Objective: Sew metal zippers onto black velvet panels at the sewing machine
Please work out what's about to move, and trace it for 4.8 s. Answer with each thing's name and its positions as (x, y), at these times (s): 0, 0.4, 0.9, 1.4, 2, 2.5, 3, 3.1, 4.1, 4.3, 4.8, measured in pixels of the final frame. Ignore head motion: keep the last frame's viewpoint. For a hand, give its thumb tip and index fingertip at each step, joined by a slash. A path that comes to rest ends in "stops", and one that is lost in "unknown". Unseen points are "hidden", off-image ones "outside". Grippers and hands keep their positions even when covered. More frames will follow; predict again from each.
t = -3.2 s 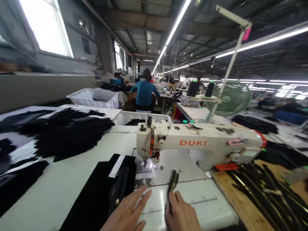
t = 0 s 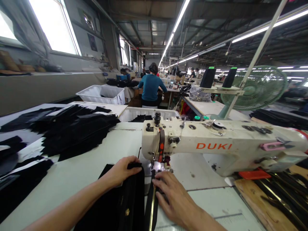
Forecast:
black zipper with gold teeth: (153, 205) (155, 204) (155, 203) (155, 202) (156, 202) (154, 193) (156, 191) (156, 191) (159, 211) (157, 204) (161, 199)
black velvet panel with white label: (118, 200) (125, 195) (123, 194) (124, 192) (125, 192) (124, 186) (126, 184) (126, 184) (121, 212) (121, 202) (121, 202)
left hand: (141, 167)/(141, 167) (145, 186)/(150, 172) (146, 187)/(154, 175) (147, 188)/(155, 175) (145, 185)/(155, 174) (143, 182)/(154, 171) (146, 180)/(153, 169) (146, 180)/(154, 169) outside/(156, 225) (128, 220)/(136, 212) (129, 206)/(131, 209)
right hand: (159, 193)/(150, 182) (159, 194)/(150, 185) (158, 194)/(151, 187) (159, 194)/(150, 187) (160, 188)/(151, 182) (156, 178)/(151, 170) (158, 174)/(151, 171) (159, 175)/(151, 171) outside/(156, 226) outside (172, 223)/(166, 228)

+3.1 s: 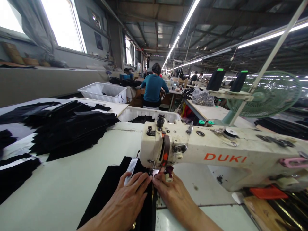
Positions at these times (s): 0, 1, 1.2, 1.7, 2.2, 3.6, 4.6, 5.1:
black zipper with gold teeth: (154, 205) outside (155, 226) (161, 222) outside (154, 206) (154, 186) (154, 178)
black velvet panel with white label: (120, 196) outside (112, 217) (112, 217) outside hidden hidden hidden
left hand: (144, 190)/(153, 178) outside outside outside outside unknown
right hand: (158, 185)/(150, 180) outside outside outside outside (160, 196)/(148, 188) (158, 193)/(155, 177) (161, 181)/(158, 170)

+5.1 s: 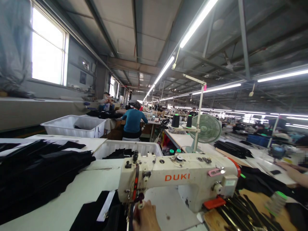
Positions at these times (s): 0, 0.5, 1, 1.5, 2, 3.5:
black zipper with gold teeth: (130, 219) outside outside outside outside (128, 215)
black velvet panel with white label: hidden outside outside outside outside (101, 202)
right hand: (137, 221)/(135, 207) (138, 213)/(136, 211) (135, 205)/(135, 206) (139, 226)/(130, 218) outside/(126, 221) outside/(124, 221)

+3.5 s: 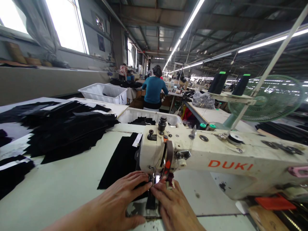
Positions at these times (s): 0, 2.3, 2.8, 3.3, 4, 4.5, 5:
black zipper with gold teeth: (152, 183) (155, 203) (149, 227) (153, 219) (154, 216) stops
black velvet panel with white label: (124, 164) (191, 205) (190, 228) (191, 227) (190, 213) (190, 219) (191, 214)
plain black velvet panel: hidden (71, 134) (97, 204) (112, 222) (116, 212) (116, 214) (118, 209)
left hand: (138, 221)/(150, 184) (72, 134)/(70, 133) outside outside/(151, 223) (139, 229)/(160, 205) (134, 227)/(157, 211) (133, 222)/(156, 207)
right hand: (164, 204)/(148, 189) (164, 214)/(155, 200) outside/(149, 208) outside/(149, 215) (161, 215)/(152, 194) (153, 225)/(155, 209) (155, 216)/(153, 203)

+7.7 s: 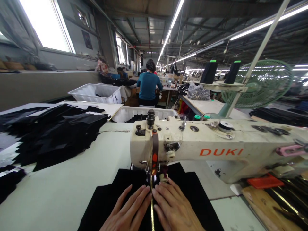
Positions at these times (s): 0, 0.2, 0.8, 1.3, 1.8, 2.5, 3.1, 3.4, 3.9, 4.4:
black zipper with gold teeth: (152, 205) (152, 206) (152, 208) (152, 210) (151, 201) (150, 200) (151, 202) (151, 208) (152, 230) outside
black velvet panel with white label: (188, 199) (188, 200) (189, 201) (189, 202) (186, 193) (183, 190) (184, 190) (184, 197) (191, 228) outside
plain black velvet panel: (116, 203) (116, 203) (116, 204) (115, 206) (114, 201) (113, 199) (114, 199) (113, 204) outside outside
left hand: (131, 209)/(156, 197) (132, 211)/(155, 198) (128, 213)/(156, 199) (140, 221)/(153, 196) (141, 219)/(151, 186) (138, 217)/(150, 184) (138, 217)/(150, 183) (140, 214)/(151, 182) outside outside
right hand: (154, 202)/(149, 191) (154, 202)/(149, 192) (154, 202)/(150, 192) (155, 201)/(149, 192) (155, 189)/(147, 182) (154, 186)/(148, 179) (156, 184)/(149, 178) (156, 184)/(149, 177) outside outside

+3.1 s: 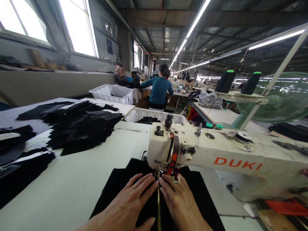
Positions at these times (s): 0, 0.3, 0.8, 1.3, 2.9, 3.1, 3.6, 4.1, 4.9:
black zipper with gold teeth: (159, 203) (158, 209) (160, 230) (159, 230) (158, 184) (158, 179) (157, 169) (158, 173) (158, 171)
black velvet panel with white label: (193, 198) (193, 205) outside outside (190, 195) (188, 189) (189, 179) stops
plain black velvet panel: (125, 192) (124, 197) outside outside (123, 189) (125, 182) (130, 165) stops
left hand: (145, 215)/(159, 184) (147, 213)/(159, 183) outside outside outside/(160, 219) (141, 225)/(160, 207) (146, 197)/(158, 183) (148, 195)/(158, 182) (146, 192)/(157, 182)
right hand: (165, 186)/(158, 179) (164, 186)/(158, 178) outside outside (159, 213)/(156, 216) (159, 204)/(157, 208) (160, 184)/(157, 180) (164, 184)/(163, 176) (160, 181)/(158, 182)

